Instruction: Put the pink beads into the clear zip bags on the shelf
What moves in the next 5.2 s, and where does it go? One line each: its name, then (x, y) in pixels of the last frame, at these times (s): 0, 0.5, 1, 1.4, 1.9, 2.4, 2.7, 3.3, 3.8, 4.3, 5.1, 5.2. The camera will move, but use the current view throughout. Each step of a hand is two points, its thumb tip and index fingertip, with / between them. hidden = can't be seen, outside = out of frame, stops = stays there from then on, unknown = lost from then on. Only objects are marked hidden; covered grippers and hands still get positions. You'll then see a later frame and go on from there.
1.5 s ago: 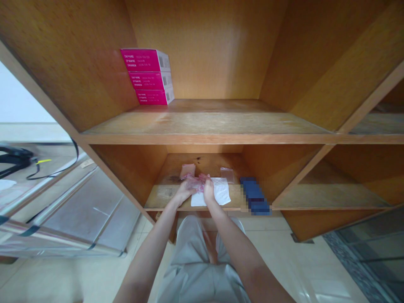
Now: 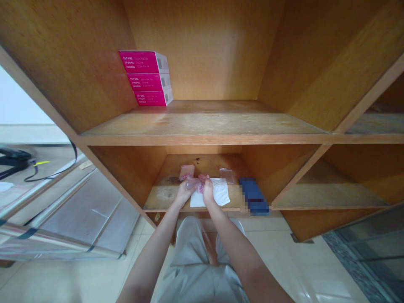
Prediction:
clear zip bag: (193, 183) (188, 182) (190, 180) (198, 180) (199, 183) (200, 187) (200, 192) (200, 195) (200, 196) (199, 197) (199, 201) (199, 200)
left hand: (197, 187)/(198, 182) (193, 184)/(192, 178) (196, 181)/(193, 173) (196, 184)/(196, 178) (194, 186)/(197, 183) (193, 186)/(194, 182) (197, 189)/(196, 188) stops
right hand: (208, 177)/(200, 176) (209, 175)/(203, 173) (203, 179)/(202, 185) (207, 180)/(207, 181) (210, 182)/(209, 182) (210, 182)/(209, 181) (208, 183)/(207, 182) (205, 185)/(207, 191) (205, 185)/(206, 191) (204, 185)/(205, 191) (200, 190)/(201, 190) (201, 190)/(201, 190)

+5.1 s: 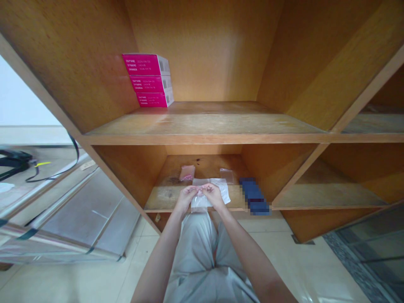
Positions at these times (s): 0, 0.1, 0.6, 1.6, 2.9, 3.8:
clear zip bag: (199, 200) (199, 200) (200, 200) (201, 199) (201, 195) (203, 190)
right hand: (201, 189)/(201, 190) (201, 190)/(202, 190) (202, 190)/(202, 190) (205, 187)/(204, 189) (207, 185)/(206, 192) (213, 181)/(210, 183)

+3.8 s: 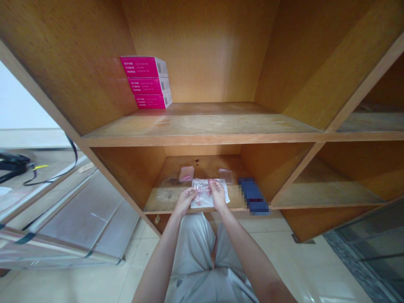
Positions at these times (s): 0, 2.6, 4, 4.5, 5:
clear zip bag: (202, 191) (223, 173) stops
left hand: (199, 191)/(200, 193) (194, 187)/(198, 188) (194, 187)/(197, 188) (187, 184)/(188, 182) (189, 176)/(189, 173)
right hand: (212, 182)/(209, 184) (225, 175)/(227, 172) (224, 169)/(225, 169) (212, 178)/(209, 174) (211, 182)/(209, 178)

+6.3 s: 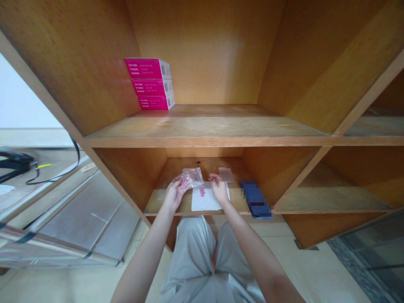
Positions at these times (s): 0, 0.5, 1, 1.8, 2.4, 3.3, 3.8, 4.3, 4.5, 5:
clear zip bag: (193, 178) (190, 186) (186, 189) (187, 187) (188, 186) stops
left hand: (182, 180)/(180, 178) (183, 186)/(181, 185) (183, 190)/(180, 189) (190, 189)/(190, 188) (190, 192)/(190, 194) (188, 190)/(189, 192) (189, 190)/(190, 190) (185, 189)/(184, 183) (185, 189)/(185, 182) (195, 195)/(195, 188)
right hand: (212, 180)/(210, 176) (200, 184)/(200, 184) (196, 188)/(196, 188) (193, 189)/(190, 191) (194, 192)/(191, 193) (199, 188)/(197, 186) (196, 188)/(191, 187) (198, 187)/(193, 184) (196, 191)/(193, 191) (195, 188)/(192, 188)

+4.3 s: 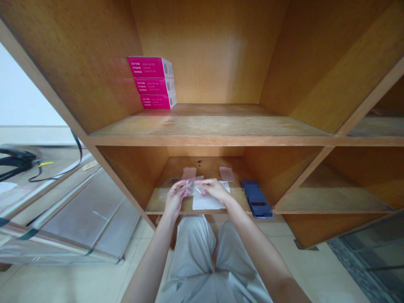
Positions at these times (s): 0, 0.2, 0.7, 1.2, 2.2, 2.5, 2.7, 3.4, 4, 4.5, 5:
left hand: (186, 187)/(185, 182) (187, 188)/(186, 181) (196, 194)/(196, 187) (195, 195)/(193, 183) (190, 192)/(189, 182) (191, 192)/(189, 182) (192, 193)/(190, 183) (200, 193)/(197, 183) (203, 196)/(199, 182) unknown
right hand: (199, 186)/(194, 183) (198, 190)/(195, 190) (197, 187)/(193, 186) (197, 193)/(192, 187) (212, 176)/(205, 176) (213, 176)/(204, 176) stops

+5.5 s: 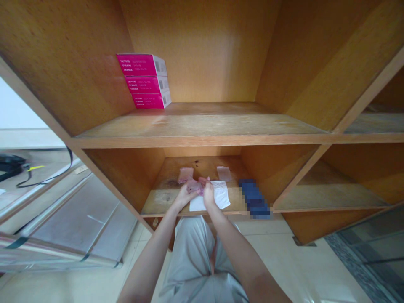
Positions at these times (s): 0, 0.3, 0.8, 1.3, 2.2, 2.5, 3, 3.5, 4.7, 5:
clear zip bag: (194, 187) (192, 186) (183, 185) (183, 185) (193, 181) (196, 193) (196, 199) (197, 203) stops
left hand: (201, 192)/(200, 185) (198, 190)/(196, 184) (191, 190)/(187, 182) (190, 190)/(188, 180) (188, 189)/(190, 185) (189, 188)/(194, 186) (192, 190)/(193, 189) (195, 194)/(196, 193) (198, 196)/(199, 197) (198, 196)/(198, 197)
right hand: (209, 178)/(199, 179) (209, 179)/(200, 179) (206, 179)/(199, 178) (192, 185)/(195, 186) (203, 183)/(203, 180) (203, 188)/(199, 178) (202, 188)/(203, 192) (203, 190)/(203, 194) (201, 194)/(202, 197) (199, 196)/(201, 197)

